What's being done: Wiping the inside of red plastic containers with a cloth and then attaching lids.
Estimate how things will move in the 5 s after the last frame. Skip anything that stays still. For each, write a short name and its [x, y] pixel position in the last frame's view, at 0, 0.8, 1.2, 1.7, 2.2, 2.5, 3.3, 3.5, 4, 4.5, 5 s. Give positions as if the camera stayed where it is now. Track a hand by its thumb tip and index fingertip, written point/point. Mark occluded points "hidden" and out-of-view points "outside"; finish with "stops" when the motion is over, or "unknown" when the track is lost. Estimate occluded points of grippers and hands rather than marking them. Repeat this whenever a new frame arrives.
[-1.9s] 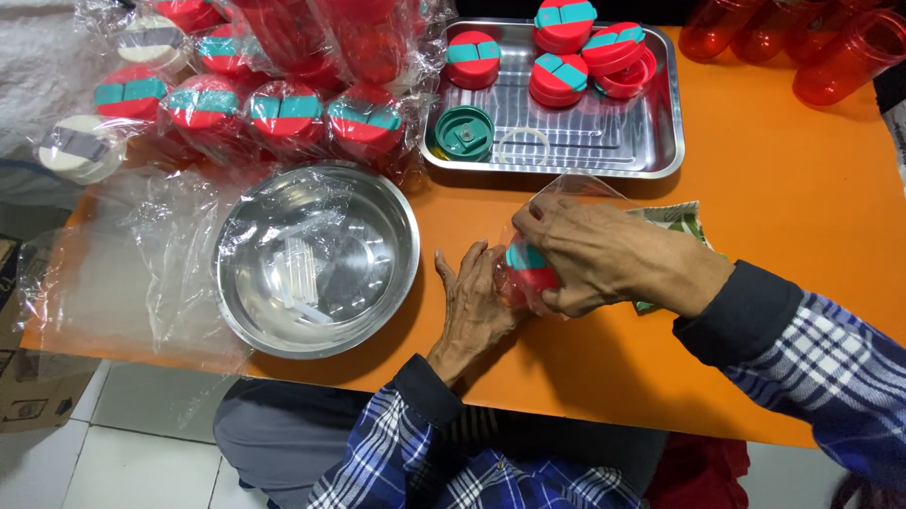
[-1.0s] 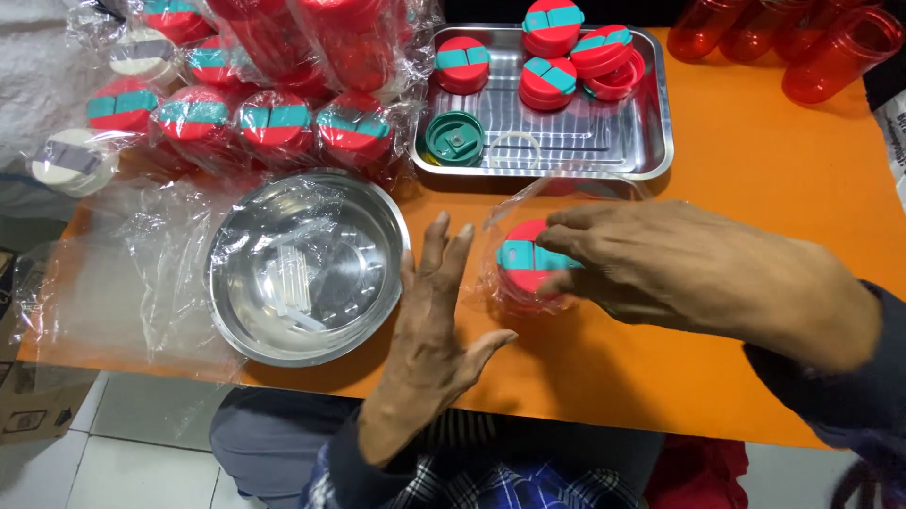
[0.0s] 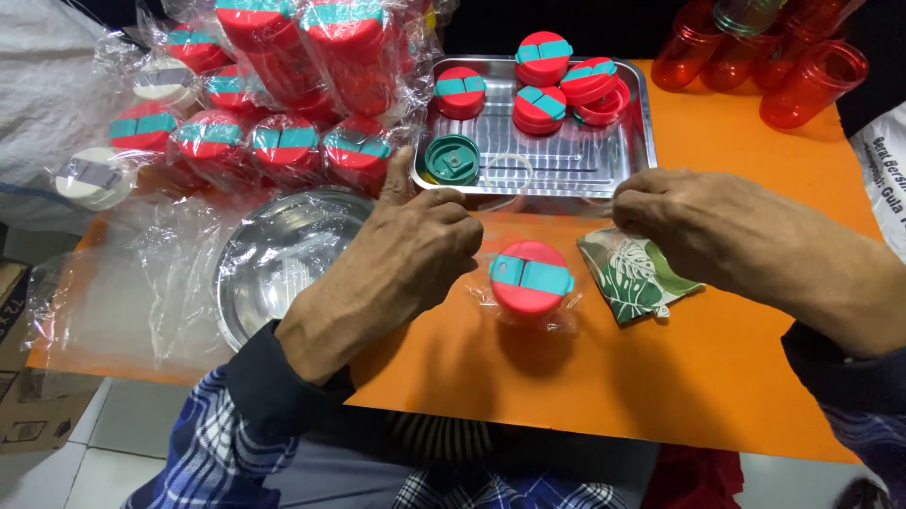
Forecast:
red tumbler with red and teal lid: [529, 286] [529, 286] [529, 286] [529, 286] [529, 286] [529, 286] [534, 268] stops
clear plastic bag: [538, 257] [547, 253] [548, 253] [547, 252] [545, 239] [545, 239] [536, 245] [538, 242] [538, 247] [540, 266] [539, 275]
left hand: [475, 251]/[450, 255] [477, 237]/[452, 241] [474, 253]/[493, 224] [484, 254]/[466, 245] [497, 273]/[438, 129] [538, 305]/[494, 205] [523, 260]/[511, 233] [516, 255]/[510, 240] [511, 253]/[507, 246] [504, 255]/[503, 251] [495, 257]/[502, 279]
right hand: [653, 230]/[620, 232] [675, 216]/[637, 197] [663, 229]/[635, 195] [678, 197]/[665, 197] [712, 210]/[726, 97] [585, 307]/[601, 165] [558, 278]/[559, 241] [562, 266]/[560, 240] [563, 263]/[559, 251] [577, 276]/[581, 262] [584, 266]/[593, 288]

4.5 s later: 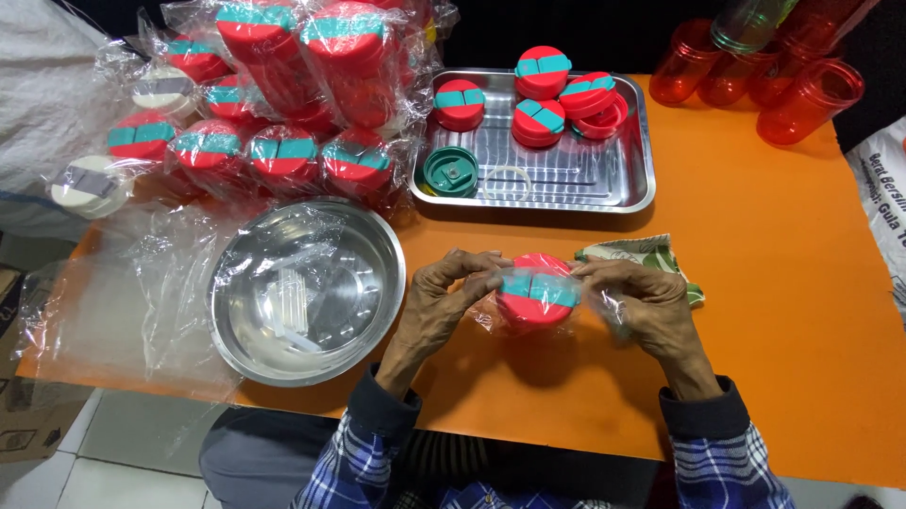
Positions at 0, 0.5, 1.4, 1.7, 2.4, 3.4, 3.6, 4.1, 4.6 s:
red tumbler with red and teal lid: [538, 294] [540, 296] [546, 294] [544, 294] [516, 297] [520, 304] [522, 305] stops
clear plastic bag: [544, 294] [543, 305] [557, 299] [548, 299] [514, 299] [502, 301] [507, 302] [514, 305] [515, 305]
left hand: [506, 278]/[505, 274] [498, 283]/[504, 303] [527, 348]/[538, 255] [532, 346]/[534, 254] [532, 344]/[508, 226] [461, 282]/[479, 300] [465, 280]/[478, 290] [473, 277]/[485, 275] [469, 269]/[485, 267]
right hand: [579, 298]/[583, 285] [586, 289]/[596, 311] [584, 330]/[580, 330] [574, 323]/[569, 317] [496, 331]/[517, 240] [499, 327]/[529, 258] [498, 332]/[529, 260] [503, 334]/[533, 269] [501, 324]/[538, 272]

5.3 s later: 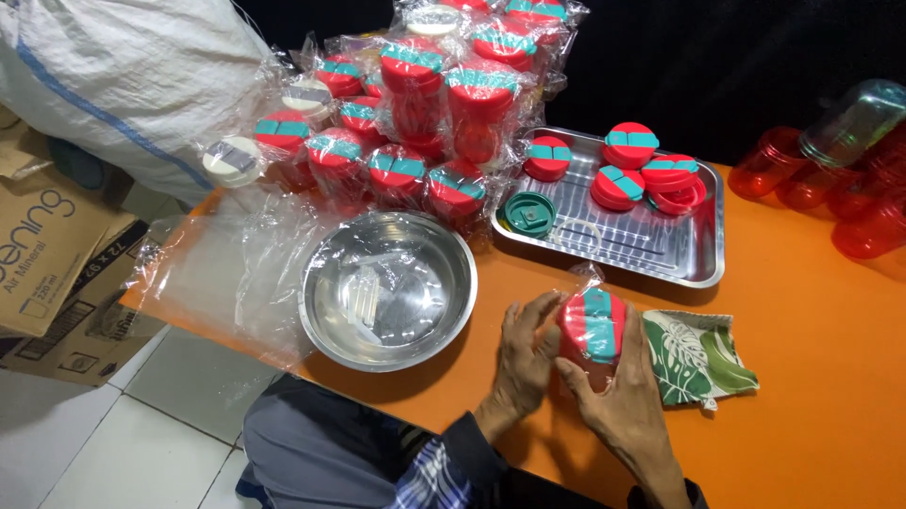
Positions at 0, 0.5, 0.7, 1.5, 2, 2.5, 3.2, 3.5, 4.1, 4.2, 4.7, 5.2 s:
red tumbler with red and teal lid: [592, 332] [595, 325] [596, 321] [591, 322] [591, 321] [583, 317] [575, 310] [566, 306] [535, 289] [502, 271] [303, 144] [298, 59]
clear plastic bag: [590, 327] [591, 327] [596, 321] [588, 321] [591, 321] [584, 311] [578, 304] [569, 300] [538, 283] [505, 270] [302, 138] [296, 46]
left hand: [556, 328]/[567, 301] [558, 312]/[553, 280] [589, 338]/[571, 299] [596, 360]/[587, 288] [581, 359]/[590, 279] [580, 346]/[539, 277] [596, 359]/[552, 283] [588, 348]/[532, 278] [564, 322]/[509, 264] [526, 298]/[477, 249] [340, 158]/[279, 151] [335, 66]/[266, 43]
right hand: [559, 365]/[632, 303] [658, 337]/[643, 313] [644, 337]/[622, 307] [591, 377]/[588, 280] [570, 358]/[609, 294] [546, 398]/[626, 316] [607, 355]/[613, 317] [600, 354]/[599, 325] [578, 337]/[581, 308] [556, 316]/[557, 287] [477, 188]/[515, 143] [470, 166]/[529, 130]

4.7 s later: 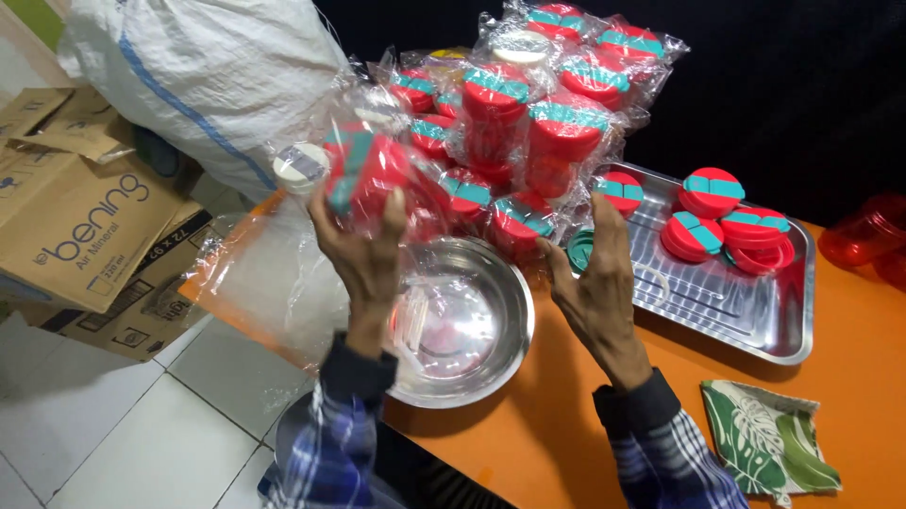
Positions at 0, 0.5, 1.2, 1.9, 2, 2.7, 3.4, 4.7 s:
red tumbler with red and teal lid: [368, 178] [369, 80] [407, 72] [417, 72] [420, 72] [423, 74] [428, 87] [428, 87]
clear plastic bag: [368, 173] [369, 68] [411, 62] [420, 64] [423, 65] [426, 66] [432, 78] [432, 78]
left hand: [405, 196]/[340, 178] [404, 88]/[339, 62] [426, 90]/[386, 51] [430, 87]/[404, 49] [433, 90]/[405, 49] [443, 105]/[388, 39] [463, 154]/[446, 119] [821, 448]/[878, 417]
right hand: [542, 237]/[591, 194] [532, 206]/[601, 173] [513, 173]/[569, 137] [474, 122]/[470, 75] [472, 119]/[466, 75] [488, 111]/[468, 64] [496, 184]/[492, 166] [882, 408]/outside

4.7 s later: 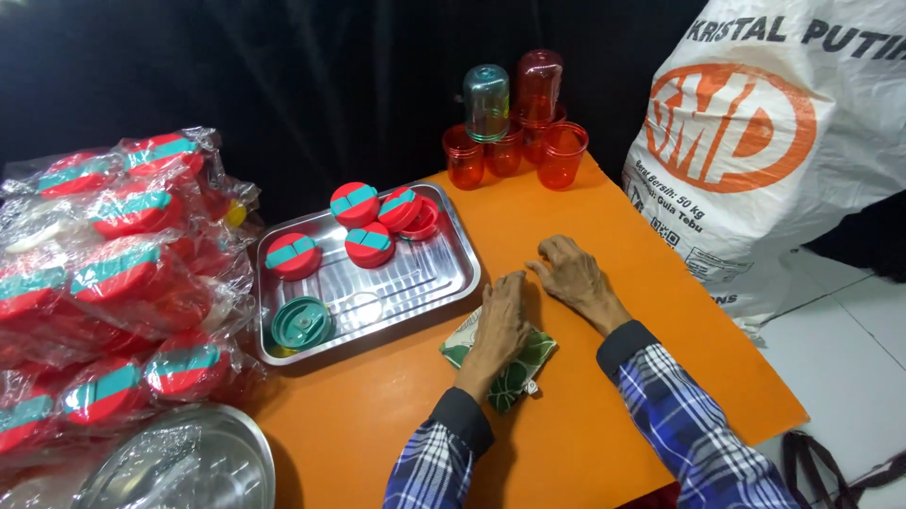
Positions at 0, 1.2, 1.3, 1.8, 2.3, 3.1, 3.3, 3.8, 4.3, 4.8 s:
green and white leaf-print cloth: [500, 356] [500, 356] [500, 356] [500, 356] [500, 356] [500, 356] [500, 356] [424, 433] [394, 382] [448, 301]
translucent red container without lid: [561, 156] [556, 162] [556, 161] [548, 185] [537, 255] [442, 346] [414, 347] [351, 349] [298, 381] [368, 374]
left hand: [519, 322]/[525, 276] [524, 288]/[522, 264] [524, 290]/[522, 264] [527, 311]/[517, 279] [505, 318]/[496, 321] [465, 357]/[395, 328] [442, 353]/[372, 333] [336, 358]/[316, 335] [240, 383]/[271, 348] [351, 379]/[348, 351]
right hand: [531, 264]/[543, 257] [527, 181]/[578, 160] [529, 179]/[574, 161] [522, 202]/[561, 185] [510, 285]/[552, 258] [474, 390]/[461, 321] [468, 409]/[473, 358] outside/[385, 453] [403, 405]/[376, 399] [449, 308]/[452, 300]

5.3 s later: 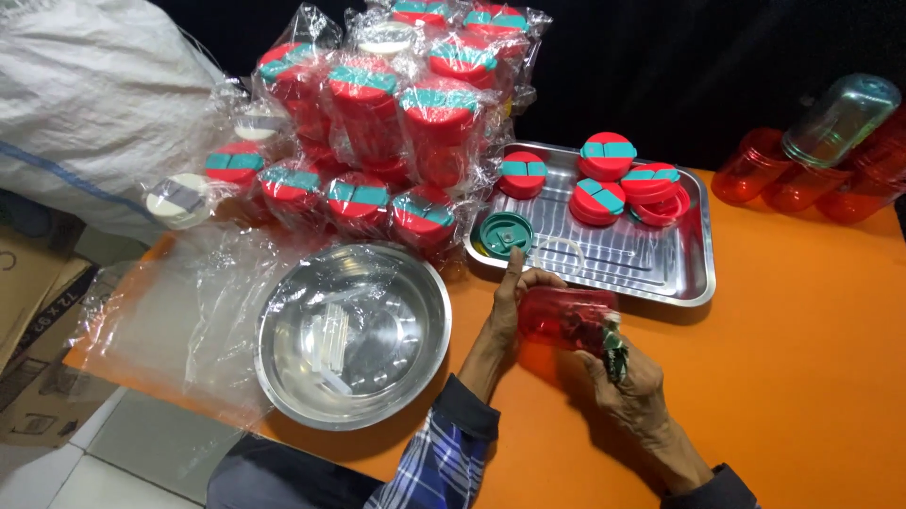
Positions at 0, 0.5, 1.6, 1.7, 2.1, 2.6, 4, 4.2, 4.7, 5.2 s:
green and white leaf-print cloth: [600, 339] [561, 351] [555, 325] [555, 333] [558, 330] [559, 343] [553, 344] [560, 350] [555, 341] [549, 339]
translucent red container without lid: [566, 318] [568, 310] [554, 308] [557, 316] [563, 319] [568, 327] [574, 335] [582, 340] [584, 331] [580, 329]
left hand: [513, 250]/[562, 286] [562, 274]/[558, 281] [524, 281]/[532, 282] [528, 279]/[542, 276] [531, 284]/[546, 294] [547, 287]/[561, 282] [548, 291]/[572, 288] [568, 292]/[568, 288] [555, 283]/[570, 288] [568, 293]/[570, 285]
right hand: [583, 355]/[594, 348] [556, 391]/[548, 367] [559, 404]/[527, 318] [534, 396]/[532, 331] [546, 404]/[534, 303] [539, 383]/[553, 387] [518, 399]/[539, 321] [519, 398]/[547, 321] [527, 389]/[557, 318] [554, 383]/[551, 379]

